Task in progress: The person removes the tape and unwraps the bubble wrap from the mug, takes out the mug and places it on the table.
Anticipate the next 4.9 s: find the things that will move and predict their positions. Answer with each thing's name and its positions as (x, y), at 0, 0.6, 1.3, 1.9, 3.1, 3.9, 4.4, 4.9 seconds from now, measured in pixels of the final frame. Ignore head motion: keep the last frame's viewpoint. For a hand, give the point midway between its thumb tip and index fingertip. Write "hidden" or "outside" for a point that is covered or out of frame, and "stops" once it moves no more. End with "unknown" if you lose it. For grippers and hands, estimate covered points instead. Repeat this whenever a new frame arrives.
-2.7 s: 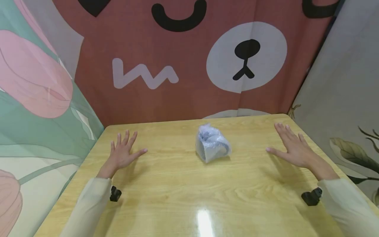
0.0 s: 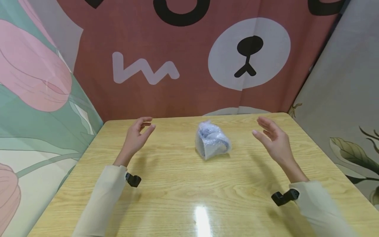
left hand: (155, 122) (163, 121) (169, 123) (178, 125) (194, 128) (202, 129) stops
right hand: (259, 125) (246, 127) (234, 130) (226, 131) (219, 133) stops

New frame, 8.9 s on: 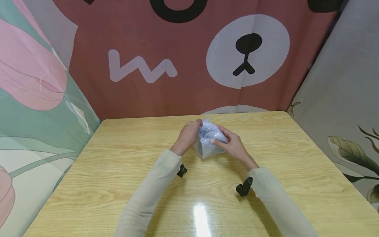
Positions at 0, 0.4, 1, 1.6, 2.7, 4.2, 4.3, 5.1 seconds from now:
left hand: (200, 129) (201, 131) (205, 128) (204, 129) (206, 124) (203, 115) stops

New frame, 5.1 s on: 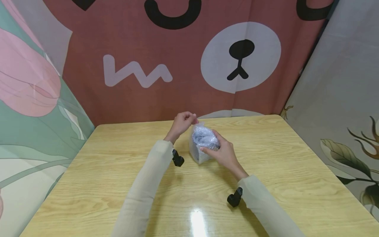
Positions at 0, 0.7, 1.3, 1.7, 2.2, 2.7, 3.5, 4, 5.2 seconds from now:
left hand: (198, 118) (193, 114) (192, 113) (190, 115) (189, 117) (189, 122) (189, 127) stops

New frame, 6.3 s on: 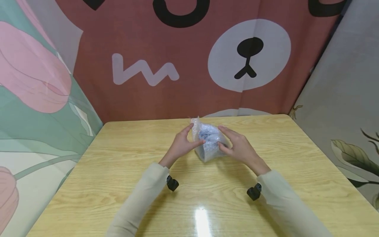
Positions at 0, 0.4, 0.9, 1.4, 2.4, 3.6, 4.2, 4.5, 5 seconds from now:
left hand: (200, 131) (204, 137) (206, 136) (206, 138) (208, 141) (212, 145) (212, 145) (211, 143) (208, 139)

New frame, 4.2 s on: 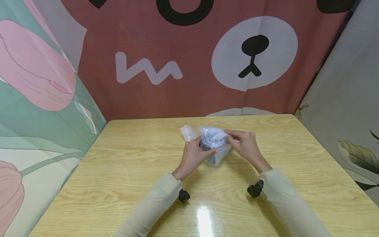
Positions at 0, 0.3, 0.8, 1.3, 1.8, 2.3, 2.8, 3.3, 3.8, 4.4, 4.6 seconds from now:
right hand: (228, 134) (226, 135) (220, 134) (217, 138) (216, 139) (216, 140) (217, 139) (218, 136) stops

